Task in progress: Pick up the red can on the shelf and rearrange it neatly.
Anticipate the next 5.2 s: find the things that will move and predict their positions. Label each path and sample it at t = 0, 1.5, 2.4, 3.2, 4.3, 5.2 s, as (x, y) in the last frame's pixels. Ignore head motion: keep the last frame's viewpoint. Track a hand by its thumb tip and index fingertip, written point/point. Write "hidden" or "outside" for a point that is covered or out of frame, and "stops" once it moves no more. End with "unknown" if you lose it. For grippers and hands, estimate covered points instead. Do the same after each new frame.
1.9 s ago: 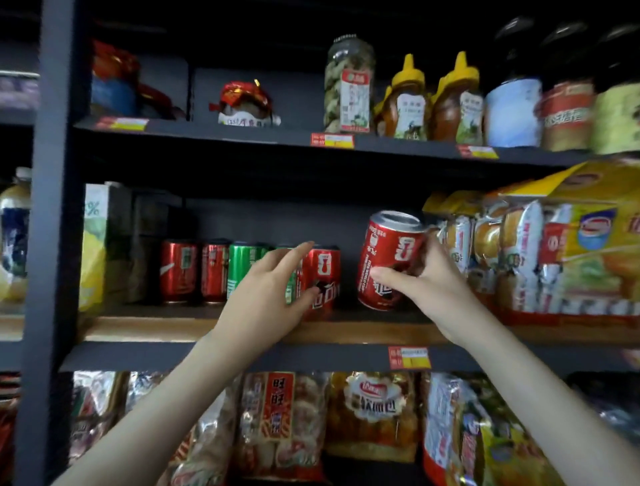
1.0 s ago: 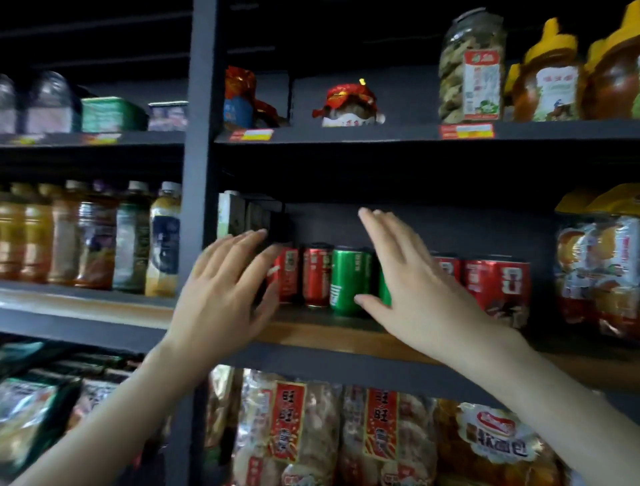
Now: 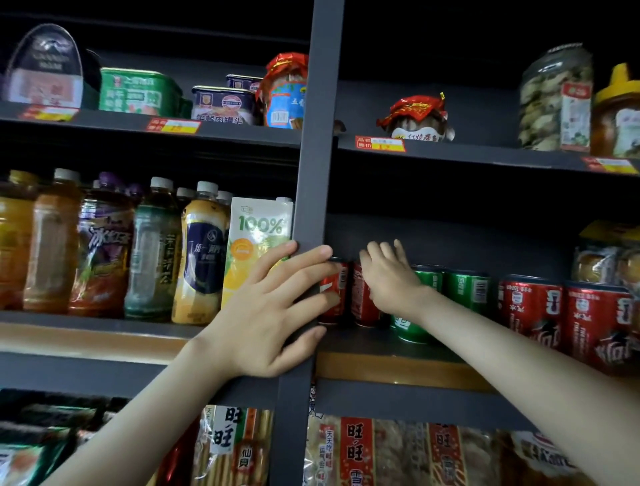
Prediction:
red soda can: (365, 296) outside hidden hidden hidden outside

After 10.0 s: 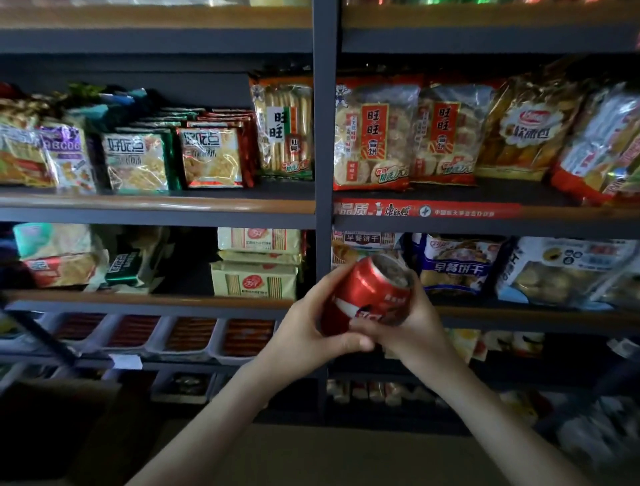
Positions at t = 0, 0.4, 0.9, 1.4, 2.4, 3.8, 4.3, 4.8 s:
red soda can: (366, 297) (381, 289) (486, 269) outside outside outside stops
left hand: (380, 340)/(360, 263) (402, 315)/(389, 254) (515, 218)/(484, 234) (520, 92)/(526, 73) outside outside outside outside
right hand: (343, 330)/(366, 264) (412, 268)/(368, 282) (493, 260)/(464, 248) outside/(624, 48) outside outside outside outside

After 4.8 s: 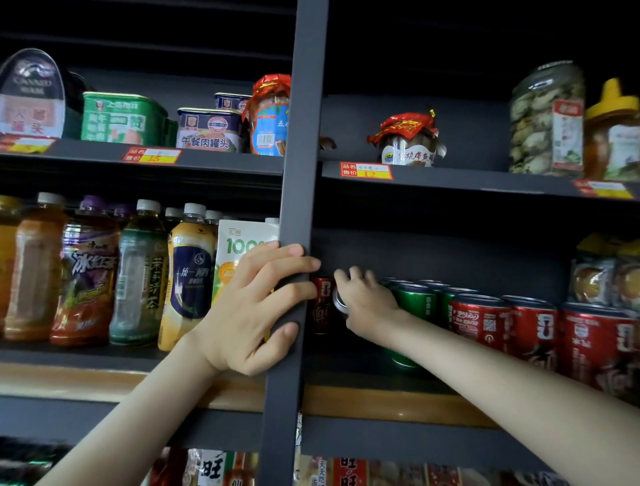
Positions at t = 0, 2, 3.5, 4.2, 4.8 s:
red soda can: (347, 301) outside (485, 447) (352, 322) (354, 317)

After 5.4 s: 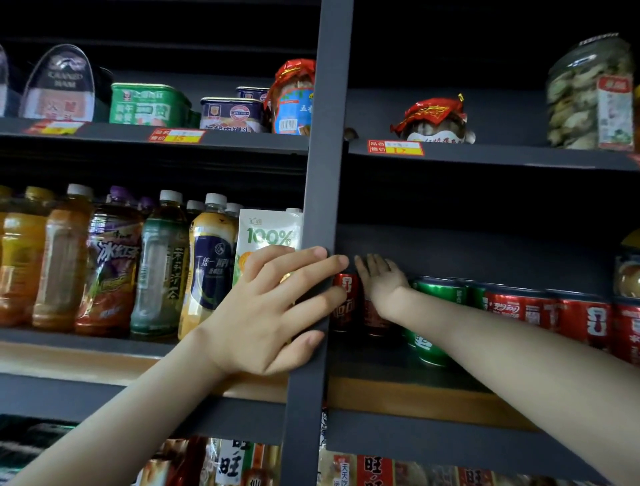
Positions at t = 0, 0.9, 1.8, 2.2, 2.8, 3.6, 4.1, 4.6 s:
right hand: (375, 291)/(360, 249) (353, 304)/(319, 274) unknown

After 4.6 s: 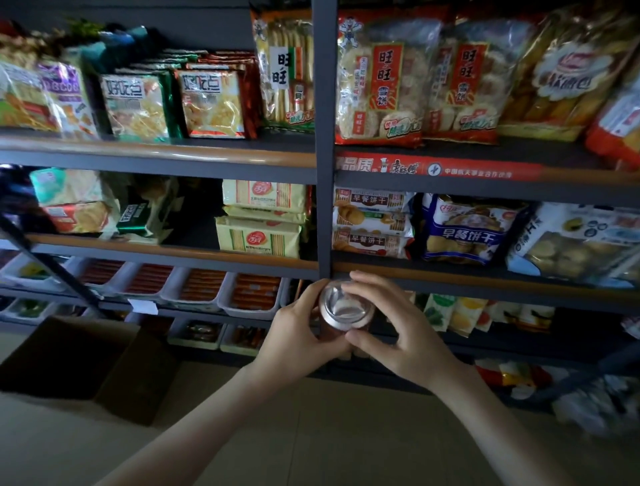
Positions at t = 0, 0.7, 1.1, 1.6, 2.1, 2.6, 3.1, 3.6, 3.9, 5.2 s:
red soda can: (346, 310) (5, 343) outside (29, 326) (113, 357) (71, 374) (71, 374) hidden hidden hidden
left hand: (357, 333)/(340, 281) (56, 340)/(53, 316) outside (14, 387)/(7, 375) (85, 376)/(87, 359) (16, 367)/(17, 348) outside outside (118, 37)/outside outside
right hand: (345, 326)/(340, 280) (43, 370)/(51, 313) outside/(25, 315) (33, 339)/(49, 316) (115, 367)/(124, 349) (67, 361)/(61, 341) (25, 334)/(15, 311) (2, 181)/outside (138, 40)/(151, 6) outside

